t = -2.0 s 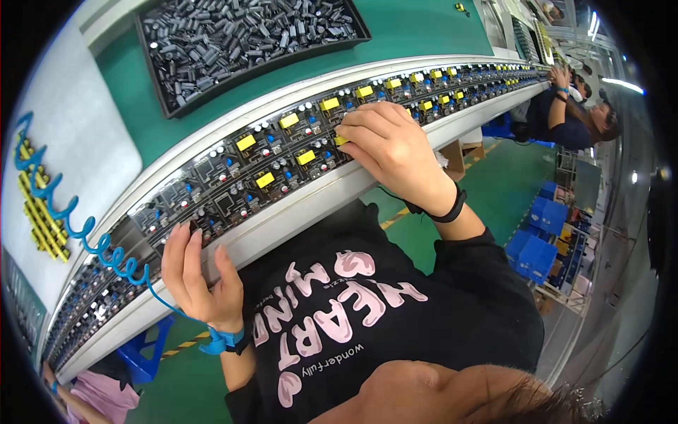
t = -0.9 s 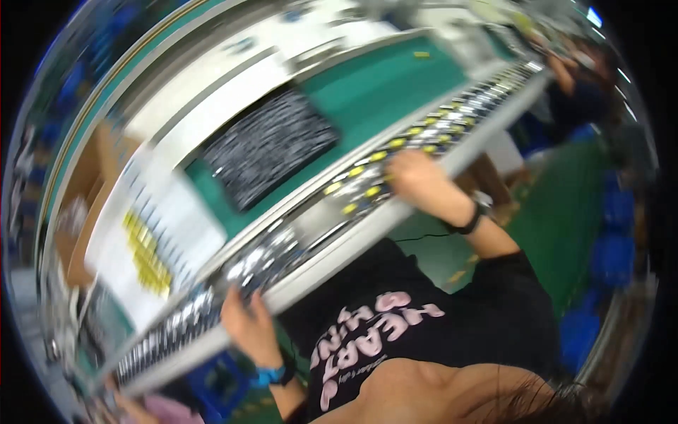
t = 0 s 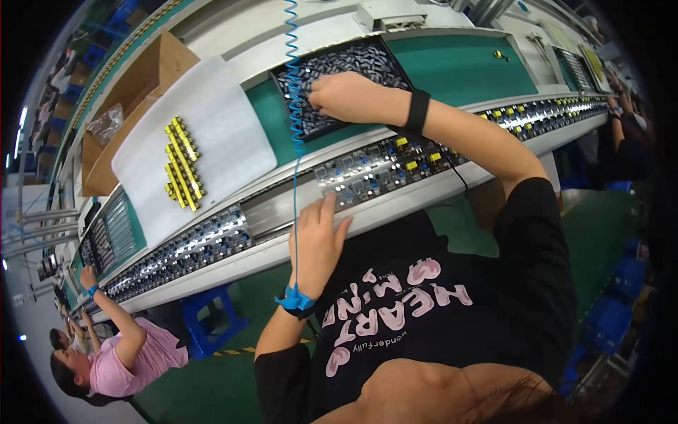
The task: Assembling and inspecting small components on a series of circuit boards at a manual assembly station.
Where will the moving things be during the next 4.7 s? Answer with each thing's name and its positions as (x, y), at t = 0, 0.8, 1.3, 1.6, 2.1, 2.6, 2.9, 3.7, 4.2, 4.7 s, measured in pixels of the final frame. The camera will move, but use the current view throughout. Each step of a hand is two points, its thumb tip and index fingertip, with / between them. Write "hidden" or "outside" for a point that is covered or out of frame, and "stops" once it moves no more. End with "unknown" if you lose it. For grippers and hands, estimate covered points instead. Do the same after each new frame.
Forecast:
black cylindrical capacitor: hidden (389, 123) (382, 136) (374, 141) (357, 154) hidden hidden hidden hidden hidden
black cylindrical capacitor: hidden hidden hidden (330, 81) (322, 128) (316, 175) (317, 176) (331, 165) hidden hidden
left hand: (346, 218)/(332, 193) (310, 114)/(317, 94) (334, 88)/(336, 82) (320, 99)/(325, 88) (324, 181)/(331, 165) (315, 182)/(317, 172) (310, 179)/(318, 173) (324, 169)/(326, 163) (323, 177)/(331, 163) (310, 112)/(314, 105)
right hand: (323, 109)/(318, 104) (393, 116)/(390, 118) (387, 130)/(380, 136) (381, 141)/(373, 139) (363, 155)/(360, 149) (364, 156)/(363, 150) (364, 156)/(365, 150) (380, 84)/(378, 79) (375, 82)/(366, 76) (381, 121)/(371, 122)

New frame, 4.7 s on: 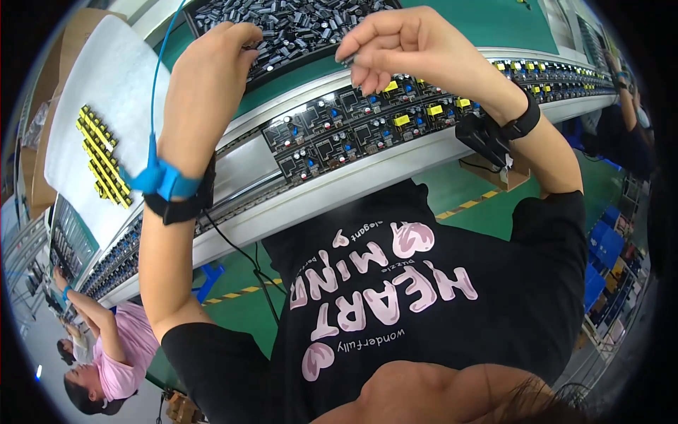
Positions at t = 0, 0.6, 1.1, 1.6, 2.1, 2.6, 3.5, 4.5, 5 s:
black cylindrical capacitor: (347, 60) (343, 82) (332, 100) hidden hidden hidden hidden hidden hidden
black cylindrical capacitor: hidden (259, 45) (252, 124) (263, 133) (266, 136) (271, 131) (280, 122) stops
left hand: (250, 49)/(256, 39) (245, 49)/(252, 38) (244, 134)/(247, 115) (256, 142)/(260, 125) (255, 144)/(261, 130) (261, 139)/(264, 124) (266, 132)/(271, 121) (266, 128)/(270, 119) (263, 131)/(264, 119)
right hand: (363, 61)/(347, 60) (352, 82)/(336, 77) (343, 99)/(337, 91) (344, 105)/(332, 97) (344, 134)/(314, 123) (346, 134)/(305, 123) (408, 132)/(373, 113) (449, 124)/(437, 113) (452, 121)/(442, 110)

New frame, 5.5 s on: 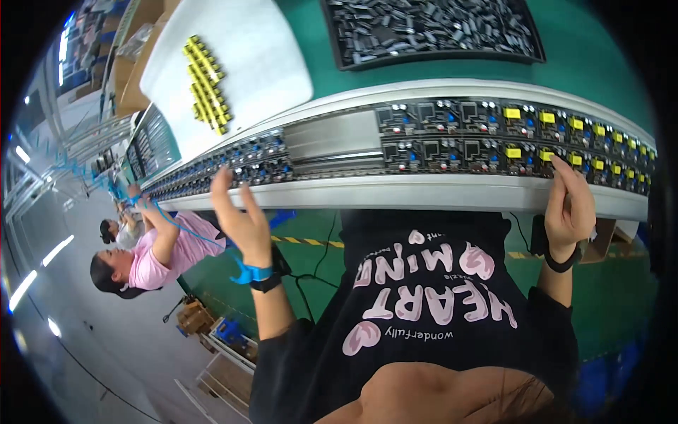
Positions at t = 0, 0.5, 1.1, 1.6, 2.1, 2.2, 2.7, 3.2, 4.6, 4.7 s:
black circuit board panel: (257, 158) (257, 158) (257, 158) (265, 158) (289, 150) (294, 148) (333, 137) (333, 141) (342, 143) (342, 143)
black cylindrical capacitor: hidden hidden hidden hidden hidden hidden hidden outside (394, 63) (393, 69)
left hand: (246, 183)/(226, 167) (300, 182)/(261, 164) (299, 184)/(256, 165) (292, 189)/(256, 176) (319, 193)/(284, 169) (329, 196)/(293, 168) (355, 200)/(328, 166) (343, 193)/(322, 166) (289, 102)/(296, 88) (291, 110)/(299, 97)
right hand: (559, 167)/(556, 154) (556, 157)/(552, 142) (553, 156)/(547, 141) (547, 158)/(540, 140) (548, 136)/(539, 115) (551, 115)/(539, 90) (508, 13)/outside (427, 2)/outside (400, 59)/(388, 60) (398, 65)/(387, 65)

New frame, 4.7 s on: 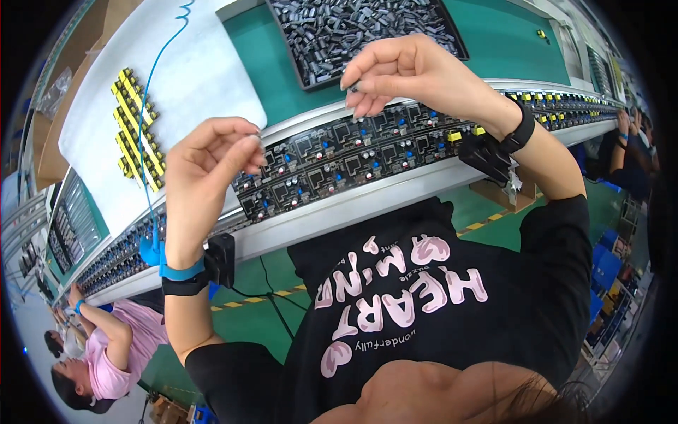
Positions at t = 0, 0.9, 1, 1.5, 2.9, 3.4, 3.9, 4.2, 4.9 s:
black cylindrical capacitor: (354, 87) (325, 131) hidden hidden hidden hidden hidden hidden hidden
black cylindrical capacitor: (260, 135) (278, 150) (291, 152) (274, 151) (292, 138) hidden hidden hidden hidden
black cylindrical capacitor: hidden hidden hidden hidden hidden (368, 68) (346, 115) (344, 117) (346, 111)
black cylindrical capacitor: hidden hidden hidden hidden hidden hidden (261, 121) (257, 147) (272, 148)
left hand: (249, 141)/(255, 126) (268, 158)/(270, 145) (280, 159)/(282, 147) (266, 160)/(268, 144) (275, 151)/(278, 139) (306, 43)/(303, 39) (251, 121)/(263, 117) (246, 149)/(263, 143) (266, 153)/(265, 146)
right hand: (361, 82)/(345, 85) (333, 128)/(327, 123) (334, 128)/(328, 122) (335, 134)/(327, 125) (384, 29)/(374, 18) (375, 78)/(365, 73) (361, 113)/(343, 109) (349, 119)/(341, 119) (355, 115)/(346, 106)

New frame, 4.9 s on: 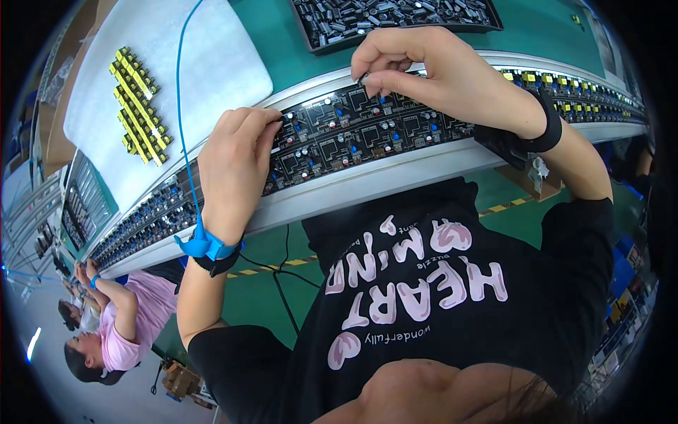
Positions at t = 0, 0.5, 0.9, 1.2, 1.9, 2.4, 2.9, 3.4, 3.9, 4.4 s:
black cylindrical capacitor: (362, 78) (356, 76) (350, 76) (342, 94) hidden hidden hidden hidden hidden hidden
black cylindrical capacitor: hidden hidden hidden hidden hidden (297, 22) (236, 138) (238, 143) (243, 142) (250, 132)
black cylindrical capacitor: hidden hidden hidden hidden hidden hidden hidden (291, 97) (289, 112) hidden
left hand: (275, 123)/(274, 116) (279, 123)/(278, 114) (276, 131)/(287, 112) (277, 100)/(278, 87) outside (295, 32)/(301, 14) (232, 147)/(236, 131) (232, 154)/(237, 135) (235, 151)/(243, 137) (243, 141)/(241, 131)
right hand: (372, 82)/(362, 73) (364, 79)/(352, 74) (363, 78)/(353, 72) (352, 90)/(344, 83) (354, 95)/(343, 88) outside (343, 32)/(344, 33) (294, 92)/(285, 97) (291, 105)/(287, 110) (269, 127)/(260, 120)

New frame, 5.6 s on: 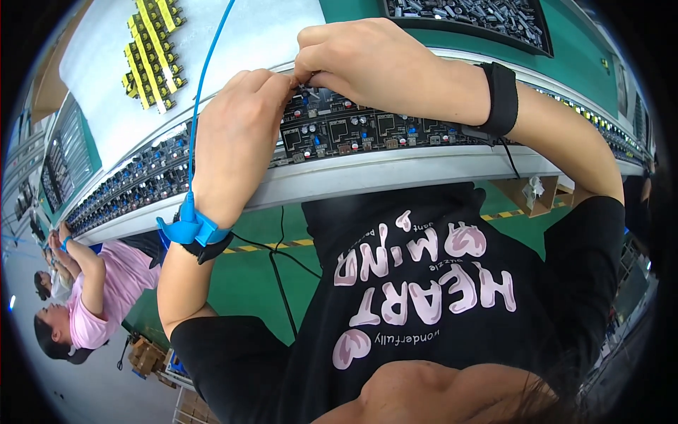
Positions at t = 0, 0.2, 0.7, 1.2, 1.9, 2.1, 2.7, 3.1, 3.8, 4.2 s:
small yellow transformer: hidden hidden hidden hidden hidden hidden hidden (181, 96) (155, 93) (193, 84)
left hand: (285, 95)/(288, 85) (288, 94)/(288, 83) (294, 89)/(292, 81) (281, 100)/(281, 88) (298, 151)/(294, 142) (296, 147)/(294, 141) (286, 141)/(285, 134) (219, 115)/(214, 106) (163, 93)/(151, 98) (194, 96)/(182, 84)
right hand: (315, 79)/(309, 72) (315, 79)/(309, 71) (317, 79)/(310, 69) (324, 78)/(318, 70) (344, 89)/(322, 79) (348, 90)/(322, 77) (458, 81)/(435, 59) (522, 129)/(517, 115) (507, 127)/(506, 114) (509, 132)/(508, 118)

